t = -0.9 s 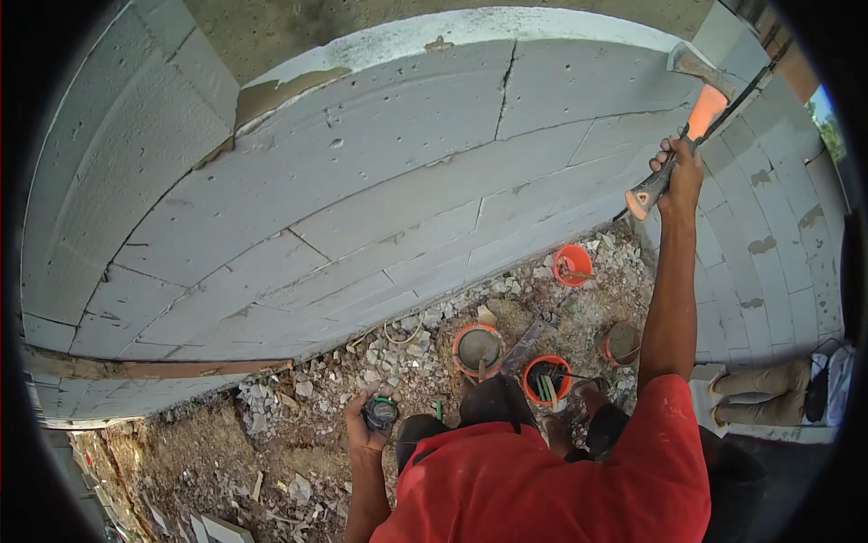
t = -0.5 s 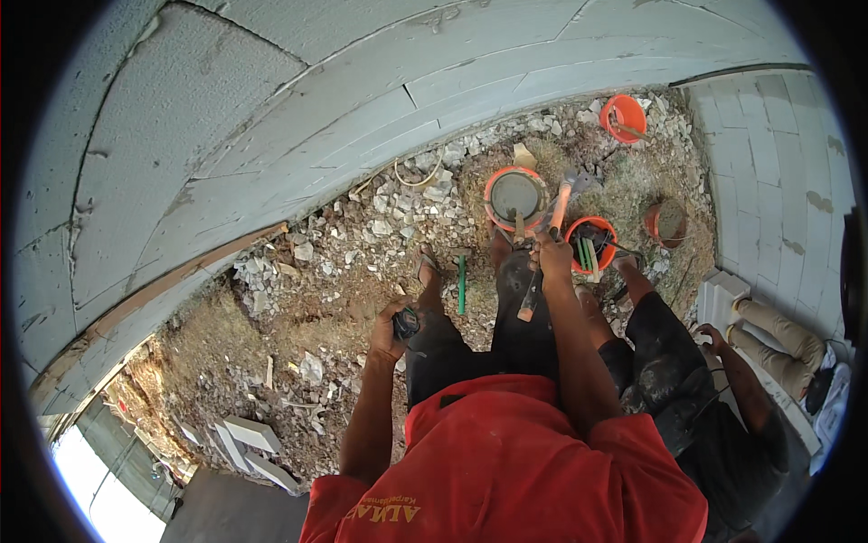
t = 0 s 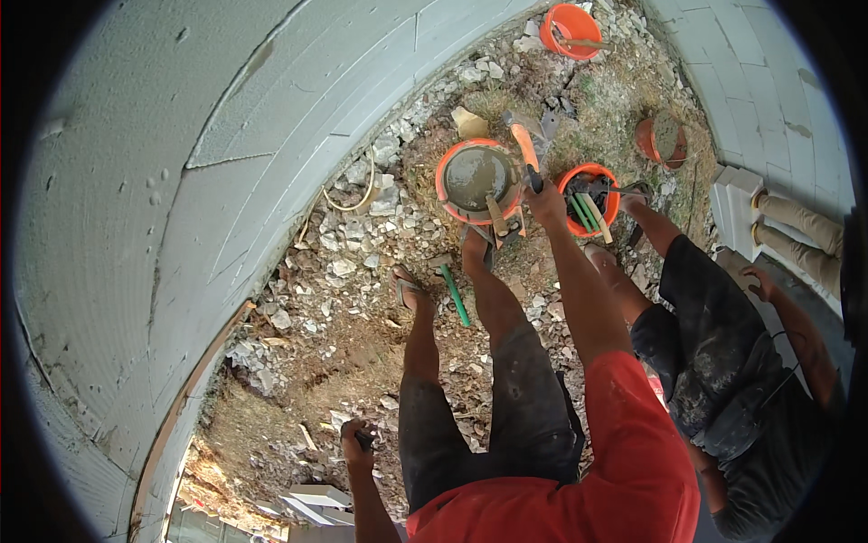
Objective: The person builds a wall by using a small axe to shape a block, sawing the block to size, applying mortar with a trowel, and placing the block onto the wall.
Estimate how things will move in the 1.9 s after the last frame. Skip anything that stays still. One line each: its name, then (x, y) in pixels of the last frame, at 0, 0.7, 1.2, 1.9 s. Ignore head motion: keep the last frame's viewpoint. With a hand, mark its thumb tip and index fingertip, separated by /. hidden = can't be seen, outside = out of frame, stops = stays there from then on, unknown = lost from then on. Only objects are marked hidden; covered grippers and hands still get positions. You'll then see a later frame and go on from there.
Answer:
small axe with orange and black handle: (530, 160) (548, 178) stops
black tape measure: (364, 438) (343, 406) (323, 370) (322, 389)
left hand: (353, 419)/(355, 416) (350, 365)/(341, 362) (331, 359)/(322, 362) (335, 384)/(333, 383)
right hand: (524, 185)/(535, 189) (668, 81)/(672, 46) unknown

